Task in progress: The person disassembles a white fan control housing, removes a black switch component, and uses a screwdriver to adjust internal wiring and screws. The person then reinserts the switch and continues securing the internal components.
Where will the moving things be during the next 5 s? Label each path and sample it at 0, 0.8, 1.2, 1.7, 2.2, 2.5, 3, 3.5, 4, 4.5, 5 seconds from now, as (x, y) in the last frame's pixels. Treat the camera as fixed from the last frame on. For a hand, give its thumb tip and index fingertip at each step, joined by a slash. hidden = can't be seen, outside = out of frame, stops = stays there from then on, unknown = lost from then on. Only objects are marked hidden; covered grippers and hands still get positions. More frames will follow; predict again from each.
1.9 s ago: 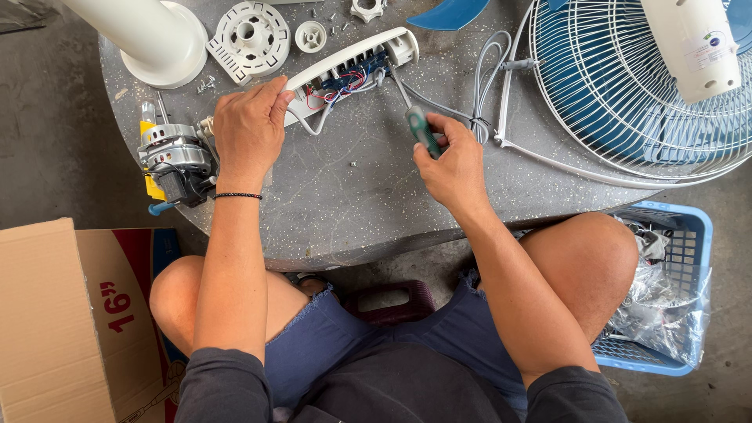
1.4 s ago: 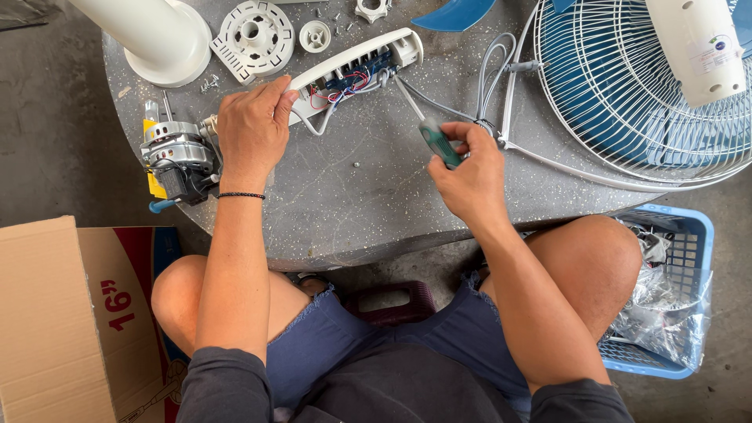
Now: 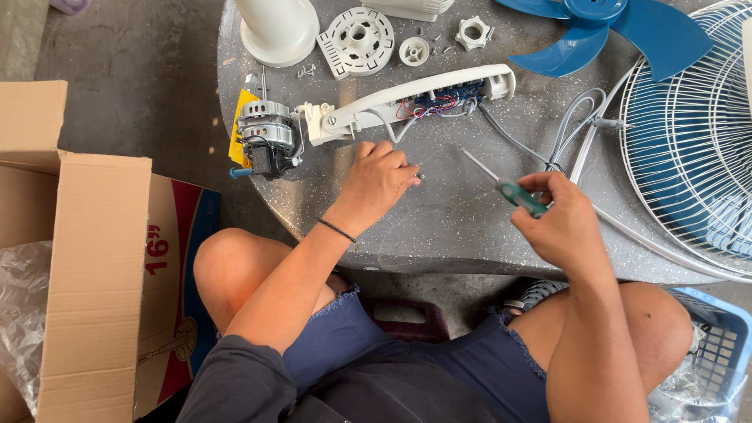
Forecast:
green-handled screwdriver: (511, 192) (492, 185) (471, 173) (433, 156) (425, 151) (426, 150) (422, 150) (432, 146) (417, 143) (415, 145) (419, 139)
white fan control housing: (411, 99) (411, 99) (413, 93) (414, 87) (412, 86) (413, 86) (415, 84) (414, 83) (414, 84) (414, 82) (414, 71)
left hand: (419, 184)/(416, 173) (401, 148)/(398, 139) (390, 110)/(385, 89) (393, 95)/(390, 84) (393, 93)/(389, 84) (393, 93)/(390, 83) (393, 96)/(392, 81) (393, 93)/(392, 81) (395, 92)/(393, 80) (394, 92)/(393, 79) (387, 86)/(388, 73)
right hand: (520, 211)/(526, 185) (498, 200)/(516, 185) (485, 192)/(492, 185) (443, 173)/(437, 178) (437, 166)/(429, 174) (437, 167)/(429, 175) (439, 161)/(415, 170) (426, 172)/(446, 148) (400, 174)/(423, 159) (385, 193)/(423, 165) (395, 185)/(435, 157)

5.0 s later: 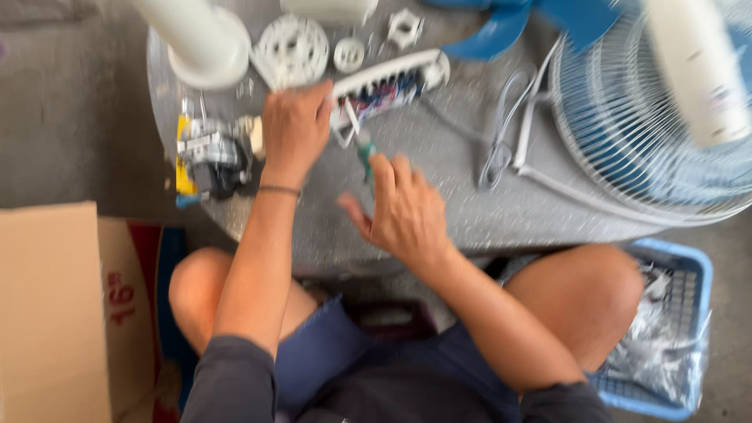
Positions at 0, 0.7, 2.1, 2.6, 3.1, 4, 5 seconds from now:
green-handled screwdriver: (364, 150) (369, 165) (363, 163) (348, 172) (335, 194) (333, 195) (310, 203)
white fan control housing: (354, 86) (355, 104) (350, 105) (346, 102) (348, 105) (345, 112) (345, 112)
left hand: (330, 103)/(329, 91) (337, 117)/(332, 106) (334, 114)/(331, 106) (334, 114)/(330, 107) (334, 118)/(330, 104) (351, 213)/(319, 213) (310, 212)/(301, 200)
right hand: (348, 197)/(381, 165) (368, 200)/(376, 180) (369, 197)/(373, 180) (380, 192)/(378, 174) (341, 221)/(358, 197) (410, 198)/(418, 186) (402, 144)/(402, 118)

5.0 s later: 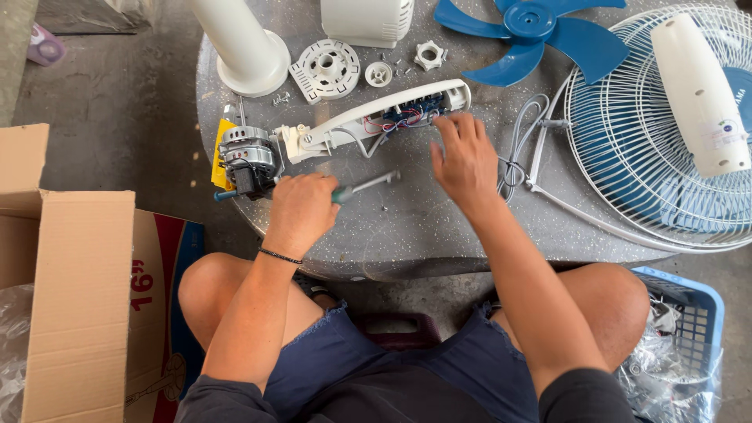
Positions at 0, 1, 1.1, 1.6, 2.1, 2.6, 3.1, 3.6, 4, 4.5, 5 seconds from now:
green-handled screwdriver: (344, 193) (348, 180) (358, 182) (358, 182) (358, 182) (366, 241) (367, 256) (403, 225) (516, 153) (527, 152) (711, 142)
left hand: (337, 206)/(330, 194) (360, 196)/(357, 170) (370, 171)/(363, 155) (366, 118)/(371, 102) (362, 117)/(369, 101) (367, 116)/(371, 100) (365, 123)/(368, 103) (379, 135)/(382, 111) (427, 201)/(420, 158) (427, 189)/(433, 182) (501, 98)/(503, 94)
right hand: (433, 146)/(437, 120) (431, 130)/(424, 107) (432, 132)/(425, 106) (434, 122)/(427, 106) (443, 131)/(431, 108) (364, 266)/(339, 234) (374, 257)/(351, 250) (400, 240)/(388, 227) (518, 161)/(517, 150) (544, 153)/(533, 142) (696, 145)/(679, 131)

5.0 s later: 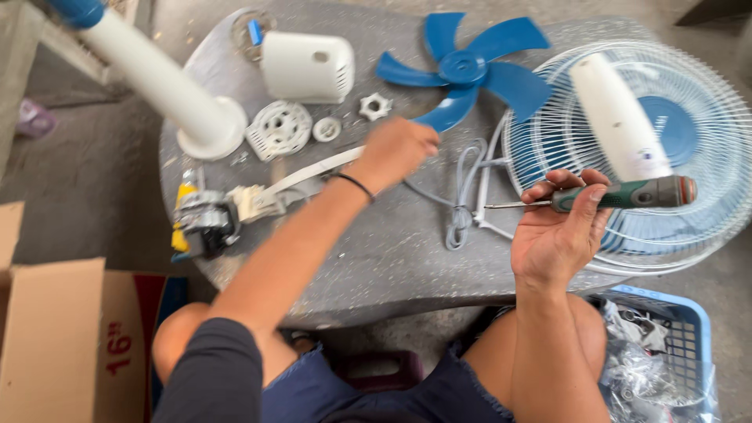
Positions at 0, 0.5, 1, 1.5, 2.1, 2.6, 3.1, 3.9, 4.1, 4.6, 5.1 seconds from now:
green-handled screwdriver: (590, 197) (665, 195) (609, 195) (546, 213) (617, 208) (601, 196) (372, 270) (389, 247) stops
left hand: (433, 149)/(435, 144) (444, 149)/(444, 151) (338, 211)/(338, 198) (335, 272)/(331, 261) (438, 198)/(438, 198) (433, 198)/(444, 182) (303, 227)/(300, 221) (356, 219)/(348, 190) (358, 217)/(353, 183) (358, 187)/(360, 170) (366, 217)/(371, 201)
right hand: (599, 191)/(586, 176) (653, 195)/(636, 177) (629, 191)/(610, 175) (572, 197)/(561, 183) (618, 192)/(611, 171) (566, 183)/(555, 194) (378, 272)/(365, 257) (394, 234)/(388, 219) (398, 229)/(399, 215) (398, 235)/(404, 219) (399, 233)/(408, 212)

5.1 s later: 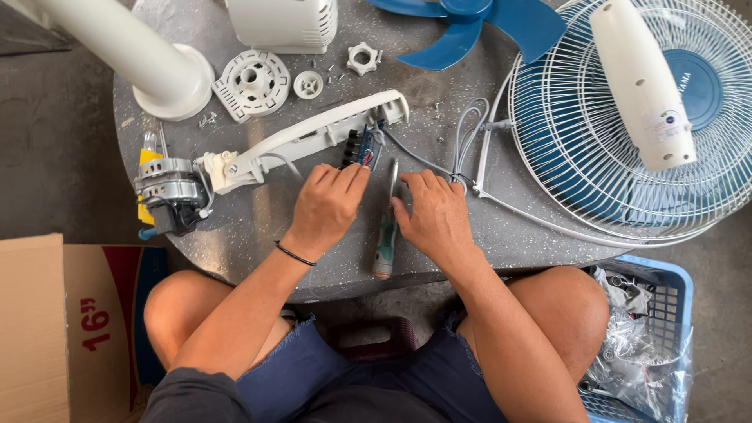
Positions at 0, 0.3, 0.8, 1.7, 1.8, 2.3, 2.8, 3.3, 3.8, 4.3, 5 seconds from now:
black and blue push-button switch: (358, 149) (354, 146) (353, 147) (378, 139) (381, 142) (389, 118) (375, 153) (379, 151) (385, 169) (385, 166) (379, 164)
left hand: (359, 185)/(364, 167) (354, 192)/(351, 154) (341, 172)/(322, 152) (346, 175)/(359, 155) (343, 164)/(354, 139) (354, 158)/(344, 143) (362, 164)/(365, 146) (373, 175)/(374, 152) (370, 184)/(380, 158) (388, 200)/(386, 163) (379, 192)/(382, 158)
right hand: (395, 203)/(405, 179) (395, 201)/(403, 183) (383, 181)/(385, 162) (389, 149)/(385, 103) (390, 156)/(379, 112) (398, 136)/(405, 118) (374, 181)/(386, 156) (387, 168)/(390, 156) (389, 158)/(382, 146) (386, 161)/(380, 153) (392, 162)/(385, 141)

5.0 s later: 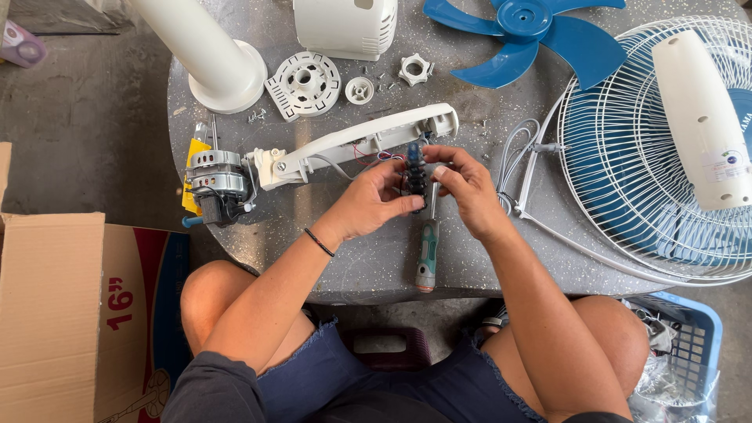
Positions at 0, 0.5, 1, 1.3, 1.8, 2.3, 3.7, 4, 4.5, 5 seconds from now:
black and blue push-button switch: (416, 175) (409, 168) (407, 168) (407, 169) (407, 168) (404, 168) stops
left hand: (419, 204)/(422, 170) (405, 175)/(409, 154) (403, 175)/(408, 155) (404, 173)/(408, 156) (405, 172)/(411, 152) (390, 176)/(409, 147) (406, 187)/(410, 150) (394, 180)/(409, 148) (399, 174)/(407, 156) (393, 165)/(406, 157)
right hand: (433, 175)/(427, 153) (420, 199)/(415, 166) (422, 191)/(418, 171) (418, 197)/(415, 171) stops

